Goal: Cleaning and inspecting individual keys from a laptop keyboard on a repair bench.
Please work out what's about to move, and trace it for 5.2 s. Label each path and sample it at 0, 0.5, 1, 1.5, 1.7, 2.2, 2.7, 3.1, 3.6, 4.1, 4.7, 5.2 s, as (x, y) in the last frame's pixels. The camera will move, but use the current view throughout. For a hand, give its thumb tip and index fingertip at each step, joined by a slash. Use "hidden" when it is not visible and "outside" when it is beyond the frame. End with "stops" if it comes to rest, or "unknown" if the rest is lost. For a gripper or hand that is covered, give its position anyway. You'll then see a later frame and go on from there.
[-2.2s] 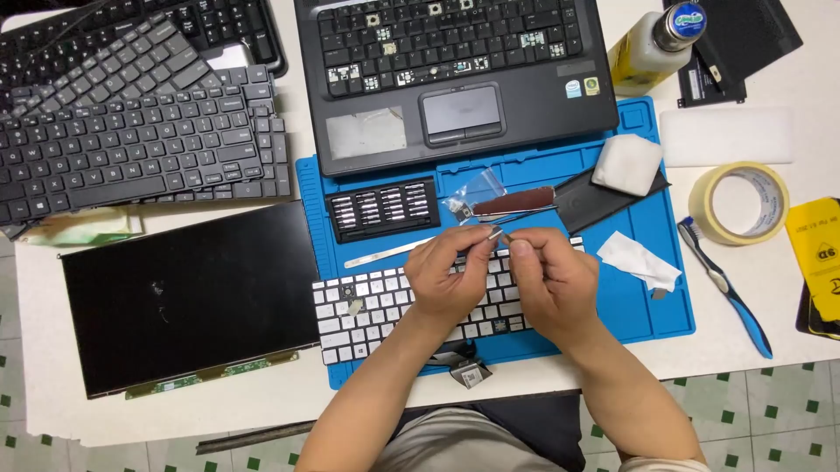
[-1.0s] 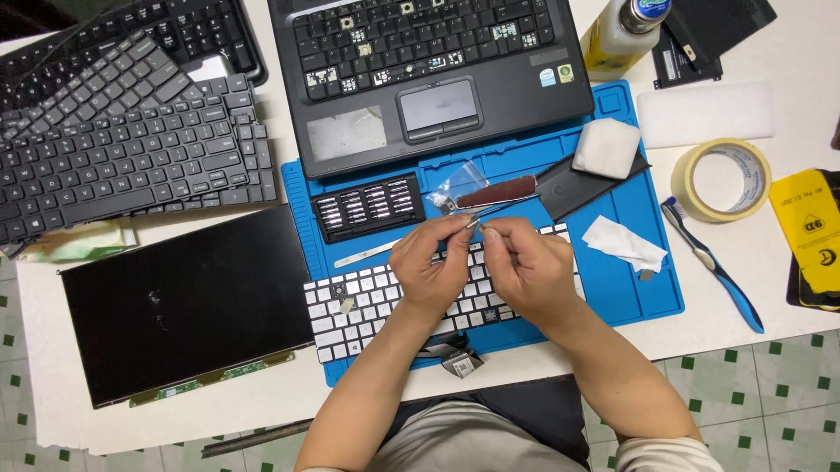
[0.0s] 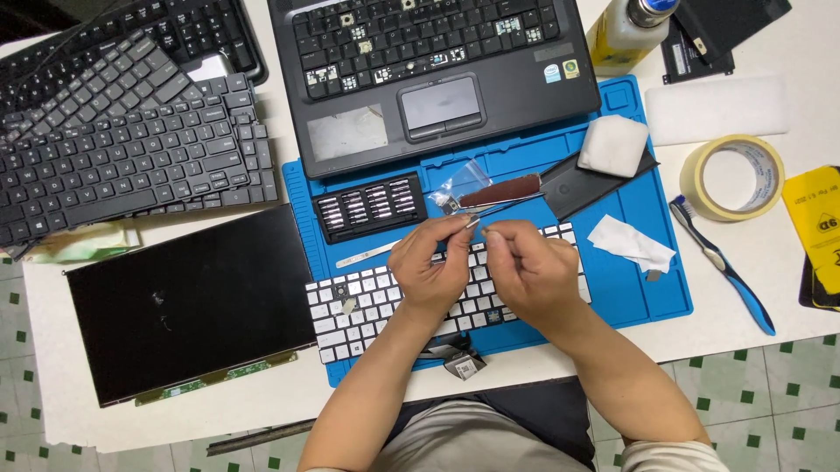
small silver keycap: (472, 223) (473, 224) (472, 224) (472, 224) (472, 224) (471, 224) (472, 224) (469, 223) (470, 224) (476, 227) (476, 228) (455, 217)
left hand: (470, 219)/(471, 223) (470, 220)/(471, 224) (469, 220)/(470, 222) (469, 220)/(470, 224) (468, 220)/(469, 222) (469, 220)/(470, 222) (470, 221)/(471, 222) (469, 219)/(466, 223) (471, 223)/(471, 225) (478, 225)/(475, 227) (475, 226)/(476, 228) (458, 220)/(450, 218)
right hand: (495, 233)/(484, 241) (492, 233)/(480, 241) (493, 233)/(480, 241) (487, 235)/(474, 245) (486, 237)/(475, 245) (487, 237)/(476, 245) (492, 231)/(481, 241) (506, 229)/(505, 224) (495, 258)/(482, 250) (494, 261)/(478, 250) (494, 251)/(480, 240) (578, 179)/(580, 167)

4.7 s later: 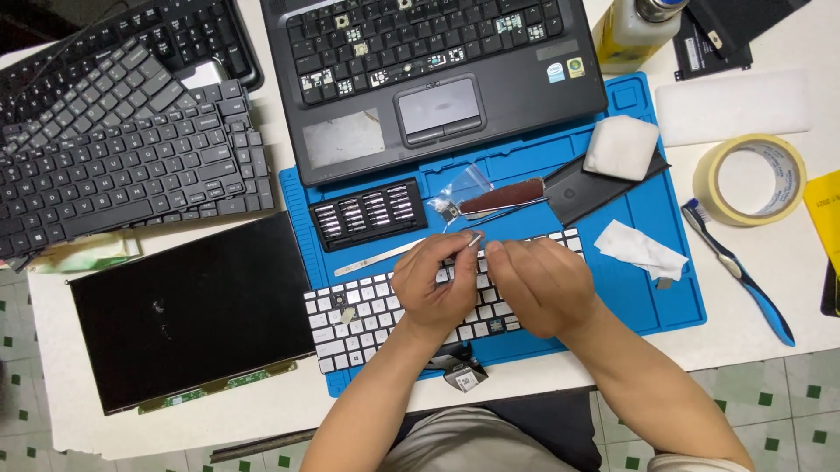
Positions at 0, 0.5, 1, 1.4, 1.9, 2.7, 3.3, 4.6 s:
small silver keycap: (474, 240) (453, 228) (459, 231) (433, 240) (509, 270) (495, 249) stops
left hand: (474, 238)/(474, 240) (456, 231)/(448, 229) (467, 232)/(457, 236) (435, 241)/(438, 248) (511, 272)/(507, 275) (494, 245)/(495, 246) stops
right hand: (495, 262)/(480, 252) (581, 190)/(584, 177) (678, 237)/(672, 237) (652, 241)/(639, 257) (564, 273)/(553, 279) (518, 255)/(503, 260) (520, 258)/(507, 263) (516, 251)/(504, 252)

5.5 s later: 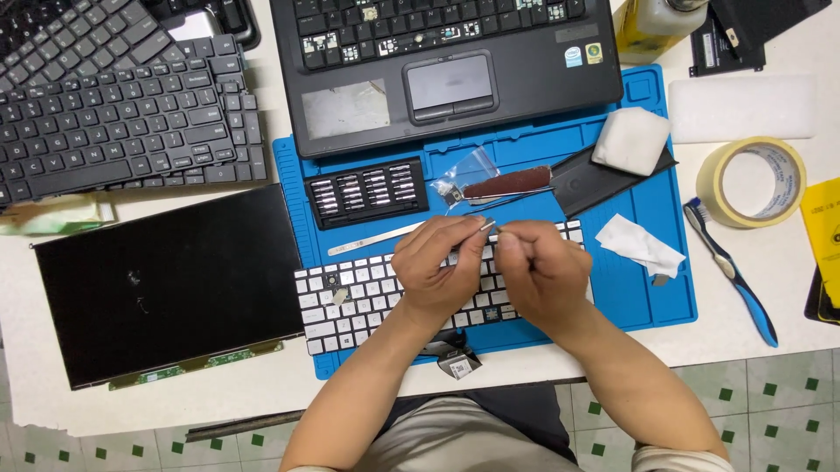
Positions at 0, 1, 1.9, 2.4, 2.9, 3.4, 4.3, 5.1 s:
right hand: (510, 231)/(500, 235) (510, 238)/(495, 241) (509, 235)/(494, 240) (503, 236)/(492, 247) (510, 231)/(499, 242) (504, 230)/(501, 254) (522, 222)/(511, 228) (516, 223)/(509, 229)

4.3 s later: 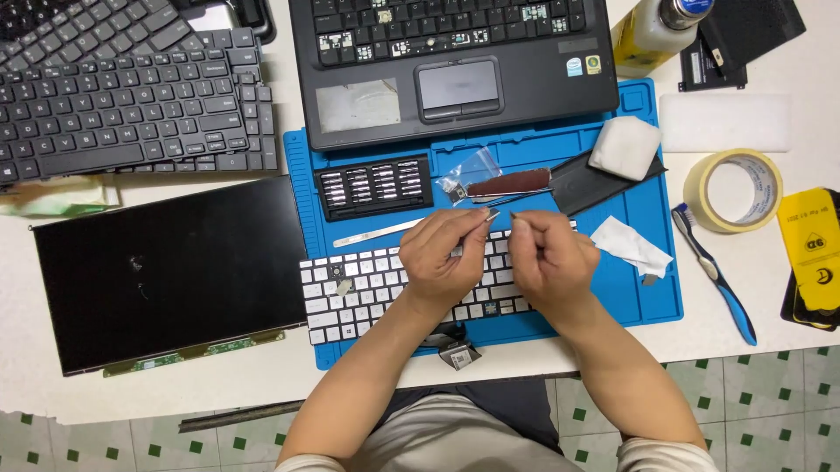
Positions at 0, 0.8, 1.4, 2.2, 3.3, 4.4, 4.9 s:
small thin metal tool: (513, 215) (513, 215) (495, 228) (498, 224) stops
right hand: (525, 217)/(514, 222) (520, 217)/(512, 223) (495, 232)/(488, 238) (504, 230)/(497, 232) (508, 228)/(500, 228) stops

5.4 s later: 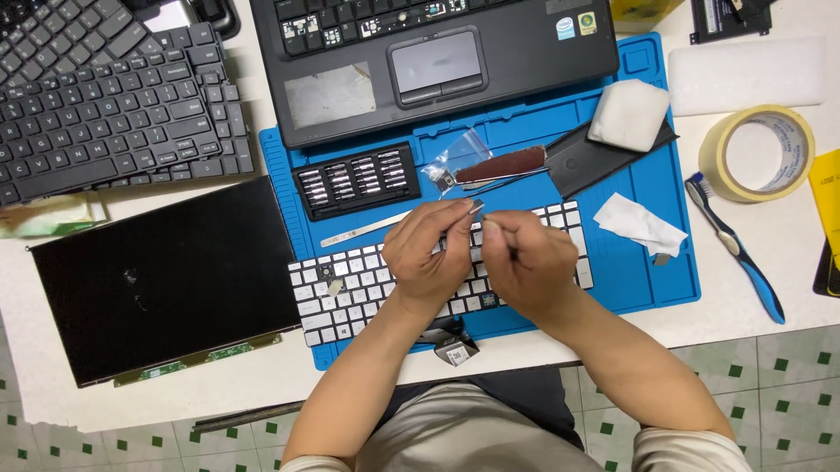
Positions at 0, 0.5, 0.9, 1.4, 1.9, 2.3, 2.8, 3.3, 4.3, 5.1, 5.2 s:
small silver keycap: (475, 207) (476, 207) (476, 207) (476, 207) (475, 206) (475, 208) (473, 209) (473, 210) (472, 207) (481, 222) (486, 225)
small thin metal tool: (484, 218) (482, 220) (483, 220) (481, 220) (484, 217) (480, 221) (485, 213) (484, 220) hidden (506, 209) (499, 214)
left hand: (470, 204)/(472, 208) (470, 203)/(472, 207) (470, 204)/(472, 206) (469, 203)/(471, 205) (469, 203)/(471, 205) (468, 204)/(473, 206) (467, 205)/(472, 210) (469, 205)/(474, 209) (468, 205)/(471, 207) (474, 208)/(484, 218) (474, 210)/(489, 219)
right hand: (494, 220)/(484, 226) (490, 223)/(480, 230) (491, 222)/(483, 231) (487, 223)/(482, 232) (493, 219)/(485, 229) (488, 224)/(478, 233) (496, 216)/(488, 220) (484, 224)/(480, 221) (487, 222)/(481, 216) (519, 202)/(507, 211) (509, 208)/(499, 214)

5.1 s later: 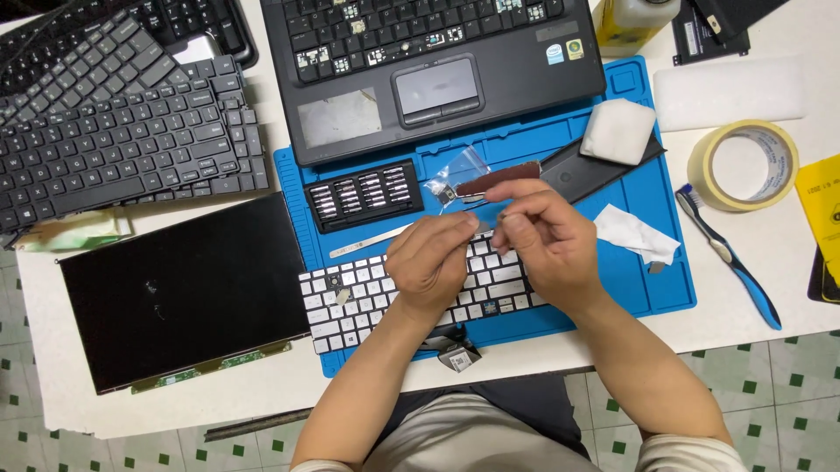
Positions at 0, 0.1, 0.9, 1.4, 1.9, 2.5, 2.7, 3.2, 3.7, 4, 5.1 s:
small thin metal tool: (501, 219) (496, 224) (495, 225) (494, 226) (487, 224) (484, 223) (482, 225) (482, 225) (478, 227) stops
left hand: (471, 218)/(481, 226) (472, 219)/(485, 227) (486, 231)/(490, 231) (478, 213)/(480, 209) (475, 212)/(476, 207) stops
right hand: (513, 212)/(503, 221) (504, 218)/(496, 224) (497, 217)/(490, 217) (501, 225)/(494, 233) (494, 223)/(487, 231) (493, 224)/(484, 232) (491, 224)/(484, 232) (490, 224)/(483, 232) (487, 227)/(479, 235) stops

